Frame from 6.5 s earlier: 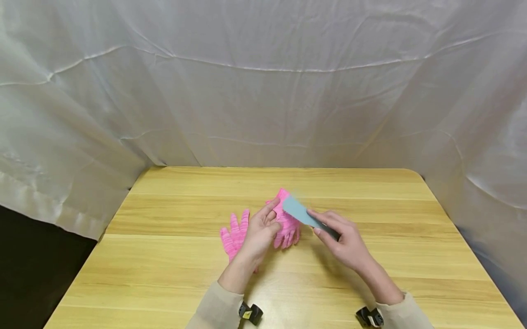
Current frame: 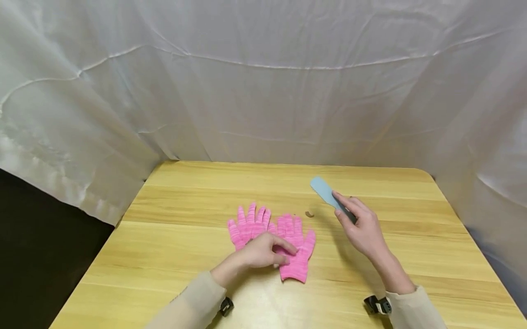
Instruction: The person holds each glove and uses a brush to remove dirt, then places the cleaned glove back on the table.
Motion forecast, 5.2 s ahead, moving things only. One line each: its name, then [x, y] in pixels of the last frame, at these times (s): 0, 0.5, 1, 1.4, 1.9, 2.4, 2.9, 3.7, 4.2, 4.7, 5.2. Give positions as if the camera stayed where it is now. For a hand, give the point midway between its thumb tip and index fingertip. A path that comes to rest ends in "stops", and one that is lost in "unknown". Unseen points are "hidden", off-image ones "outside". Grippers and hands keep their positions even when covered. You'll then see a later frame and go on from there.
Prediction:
light blue brush with dark handle: [333, 199] [332, 200] [332, 200] [334, 199] [332, 200] [330, 201] [345, 196] [343, 197] stops
pink knit glove: [248, 231] [248, 231] [248, 231] [248, 231] [248, 231] [248, 231] [251, 238] [250, 242] [247, 243] [250, 242] [249, 230]
left hand: [294, 258] [296, 262] [297, 262] [288, 237] [251, 226] [239, 239] [244, 240] [246, 243] [243, 240] [244, 238] [244, 224]
right hand: [336, 201] [336, 202] [335, 202] [337, 201] [334, 202] [333, 203] [348, 197] [345, 198] stops

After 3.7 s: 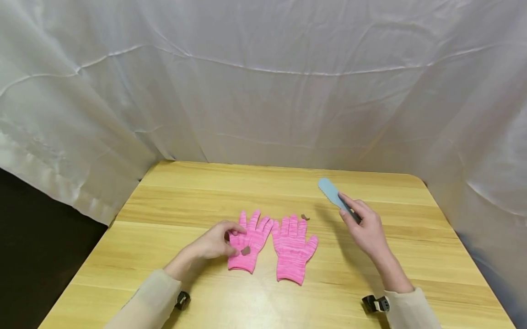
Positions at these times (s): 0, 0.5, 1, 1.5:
pink knit glove: [249, 243] [246, 245] [249, 243] [248, 231]
brown dirt clump: [245, 250] [241, 251] [244, 248] [246, 234]
left hand: [243, 244] [239, 241] [240, 239] [241, 225]

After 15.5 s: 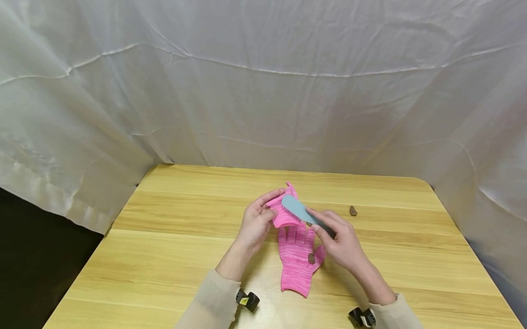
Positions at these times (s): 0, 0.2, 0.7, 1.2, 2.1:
light blue brush with dark handle: [307, 216] [307, 216] [309, 215] [309, 215] [322, 207]
right hand: [312, 219] [312, 219] [313, 218] [313, 218] [325, 209]

